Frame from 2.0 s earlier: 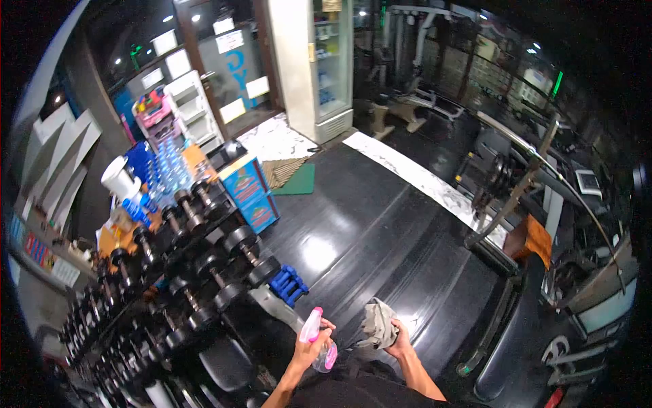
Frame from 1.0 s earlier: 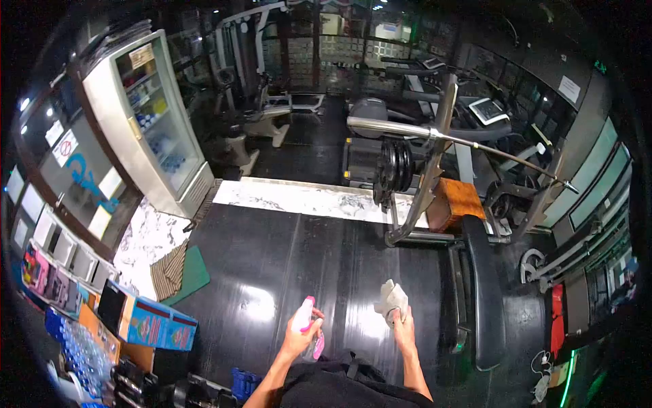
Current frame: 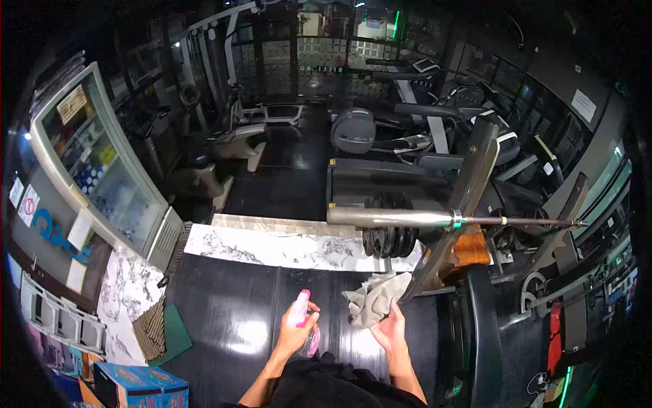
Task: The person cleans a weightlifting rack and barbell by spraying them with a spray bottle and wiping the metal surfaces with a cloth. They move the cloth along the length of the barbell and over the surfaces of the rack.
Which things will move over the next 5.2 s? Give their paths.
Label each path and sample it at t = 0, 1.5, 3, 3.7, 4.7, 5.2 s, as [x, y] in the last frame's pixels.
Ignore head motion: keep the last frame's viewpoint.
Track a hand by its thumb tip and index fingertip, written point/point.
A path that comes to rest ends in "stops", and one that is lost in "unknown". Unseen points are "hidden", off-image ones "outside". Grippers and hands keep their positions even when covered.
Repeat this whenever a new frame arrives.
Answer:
pink and white spray bottle: [305, 320] [318, 261] [300, 261] [311, 256] [312, 248] [290, 244]
grey cleaning cloth: [375, 298] [395, 262] [343, 219] [368, 227] [351, 220] [320, 213]
left hand: [317, 310]/[314, 303] [334, 258]/[332, 252] [315, 258]/[315, 252] [327, 255]/[328, 249] [327, 248]/[329, 241] [304, 241]/[304, 235]
right hand: [394, 295]/[379, 285] [422, 264]/[402, 248] [349, 231]/[342, 210] [380, 239]/[374, 225] [364, 232]/[357, 217] [337, 219]/[341, 209]

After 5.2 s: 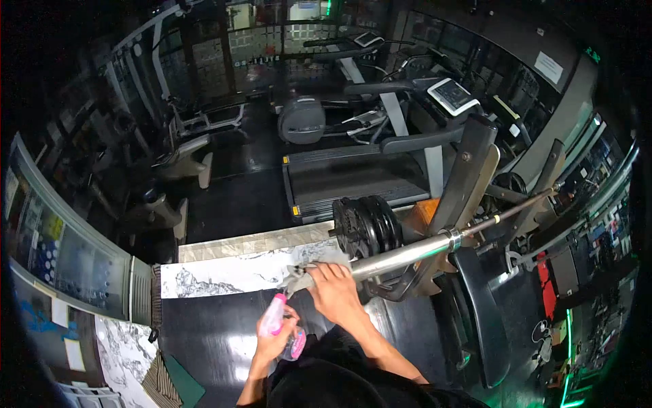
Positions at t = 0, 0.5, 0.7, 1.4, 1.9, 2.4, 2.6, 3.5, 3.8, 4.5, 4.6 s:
pink and white spray bottle: [279, 324] [274, 325] [277, 326] [300, 334] [319, 335] [310, 340] [314, 342] [306, 317] [308, 312] [309, 337] [310, 340]
grey cleaning cloth: [302, 277] [354, 255] [302, 274] [313, 266] [377, 244] [426, 234] [401, 244] [371, 268] [420, 251] [433, 237] [407, 243]
left hand: [294, 317]/[291, 308] [286, 314]/[282, 309] [290, 313]/[284, 307] [311, 322]/[308, 318] [330, 325]/[328, 320] [320, 330]/[317, 325] [324, 330]/[320, 326] [314, 307]/[296, 288] [317, 301]/[301, 283] [319, 325]/[310, 319] [320, 329]/[311, 319]
right hand: [324, 280]/[325, 267] [365, 250]/[376, 252] [312, 268]/[316, 262] [327, 262]/[325, 252] [376, 248]/[381, 244] [428, 248]/[428, 237] [402, 262]/[400, 246] [384, 278]/[376, 265] [406, 274]/[415, 253] [427, 252]/[434, 237] [399, 256]/[404, 244]

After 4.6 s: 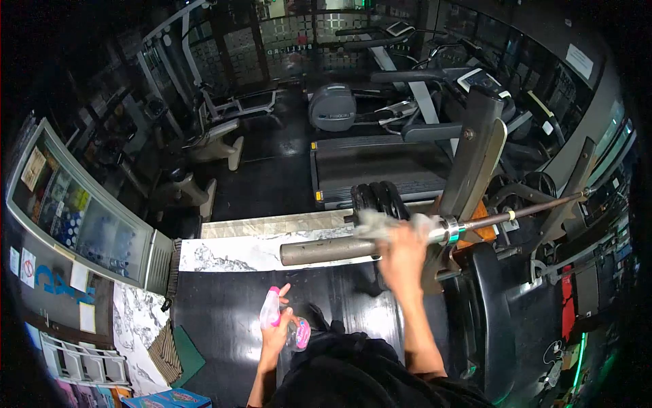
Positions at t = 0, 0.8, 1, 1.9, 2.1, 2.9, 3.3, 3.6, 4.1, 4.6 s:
pink and white spray bottle: [277, 315] [281, 321] [284, 317] [281, 321] [288, 317] [278, 332] [278, 328] [285, 324] [286, 319] [291, 320]
grey cleaning cloth: [392, 227] [323, 232] [299, 235] [309, 253] [386, 248] [409, 239] [354, 253] [399, 240] [406, 245] [351, 256]
left hand: [289, 306]/[282, 295] [294, 313]/[288, 306] [299, 310]/[292, 302] [294, 311]/[287, 304] [301, 308]/[296, 300] [292, 323]/[285, 314] [290, 319]/[284, 310] [298, 315]/[293, 305] [299, 311]/[293, 301] [303, 313]/[299, 304]
right hand: [383, 241]/[389, 228] [317, 239]/[328, 235] [304, 248]/[308, 236] [329, 270]/[308, 257] [402, 260]/[389, 249] [392, 259]/[403, 237] [363, 269]/[355, 259] [387, 261]/[391, 241] [403, 263]/[405, 246] [366, 272]/[355, 261]

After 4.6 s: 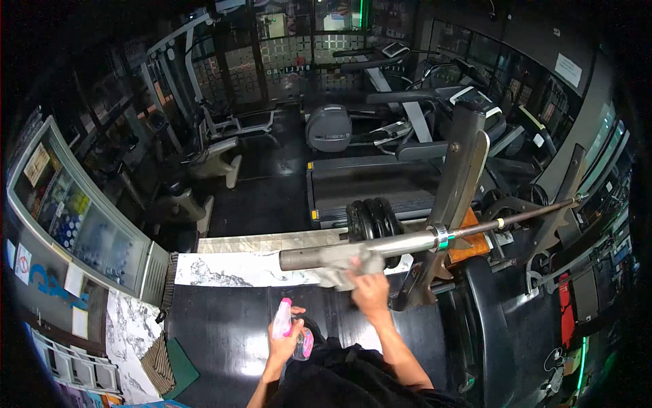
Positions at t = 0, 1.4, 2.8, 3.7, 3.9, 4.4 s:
pink and white spray bottle: [288, 325] [268, 317] [265, 330] [295, 315] [284, 315] [287, 301]
grey cleaning cloth: [346, 265] [386, 263] [285, 284] [322, 253] [325, 263] [364, 264]
left hand: [300, 318]/[297, 310] [280, 309]/[273, 297] [278, 322]/[272, 311] [310, 316]/[312, 303] [300, 321]/[303, 311] [297, 311]/[303, 301]
right hand: [361, 280]/[350, 269] [365, 271]/[369, 263] [308, 272]/[294, 273] [334, 277]/[329, 265] [347, 279]/[339, 272] [373, 283]/[378, 264]

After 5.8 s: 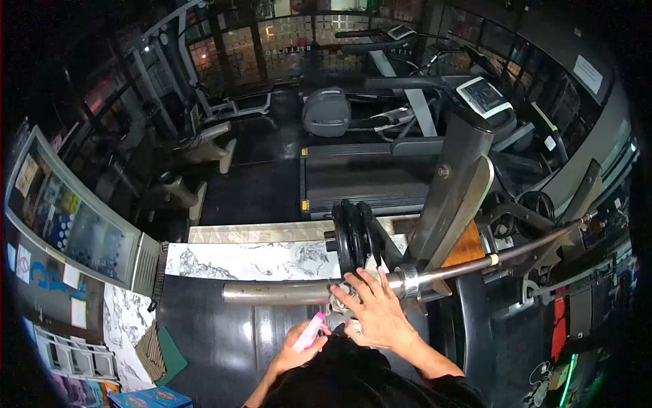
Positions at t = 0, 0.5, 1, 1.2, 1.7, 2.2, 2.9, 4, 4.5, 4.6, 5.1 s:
pink and white spray bottle: [309, 335] [311, 366] [377, 343] [386, 331] [361, 347] [359, 336] [335, 344] [345, 345] [353, 339] [355, 340] [385, 314]
grey cleaning cloth: [351, 298] [386, 319] [448, 329] [451, 313] [391, 265] [385, 261] [378, 259] [384, 254] [426, 298] [434, 296] [460, 288]
left hand: [325, 337]/[325, 327] [331, 360]/[327, 349] [395, 340]/[390, 332] [404, 329]/[399, 321] [374, 336]/[369, 328] [376, 328]/[372, 320] [351, 337]/[346, 328] [362, 341]/[359, 328] [369, 338]/[361, 314] [371, 341]/[365, 315] [405, 312]/[402, 284]
right hand: [352, 314]/[338, 285] [395, 321]/[389, 299] [464, 325]/[456, 313] [474, 311]/[461, 293] [394, 269]/[396, 255] [387, 264]/[392, 252] [395, 271]/[383, 265] [390, 262]/[389, 244] [419, 307]/[433, 287] [439, 304]/[443, 288] [484, 289]/[467, 265]

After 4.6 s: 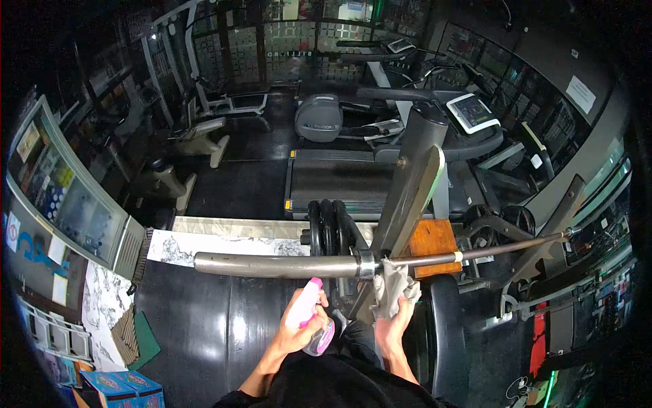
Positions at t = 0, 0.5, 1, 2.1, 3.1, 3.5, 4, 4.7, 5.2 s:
pink and white spray bottle: [309, 313] [333, 284] [360, 263] [324, 263] [327, 272] [324, 268] [326, 265] [321, 267] [301, 273]
grey cleaning cloth: [394, 287] [417, 275] [434, 281] [386, 230] [386, 198] [388, 202] [407, 102] [430, 191] [409, 123]
left hand: [324, 316]/[320, 290] [354, 286]/[352, 258] [385, 258]/[382, 250] [341, 264]/[351, 245] [341, 280]/[349, 268] [341, 275]/[350, 261] [342, 270]/[352, 256] [336, 274]/[347, 254] [314, 282]/[325, 271]
right hand: [398, 294]/[404, 279] [440, 277]/[425, 253] [452, 291]/[450, 268] [394, 240]/[380, 222] [383, 224]/[375, 211] [393, 229]/[388, 220] [422, 108]/[409, 91] [416, 226]/[415, 205] [407, 153]/[402, 142]

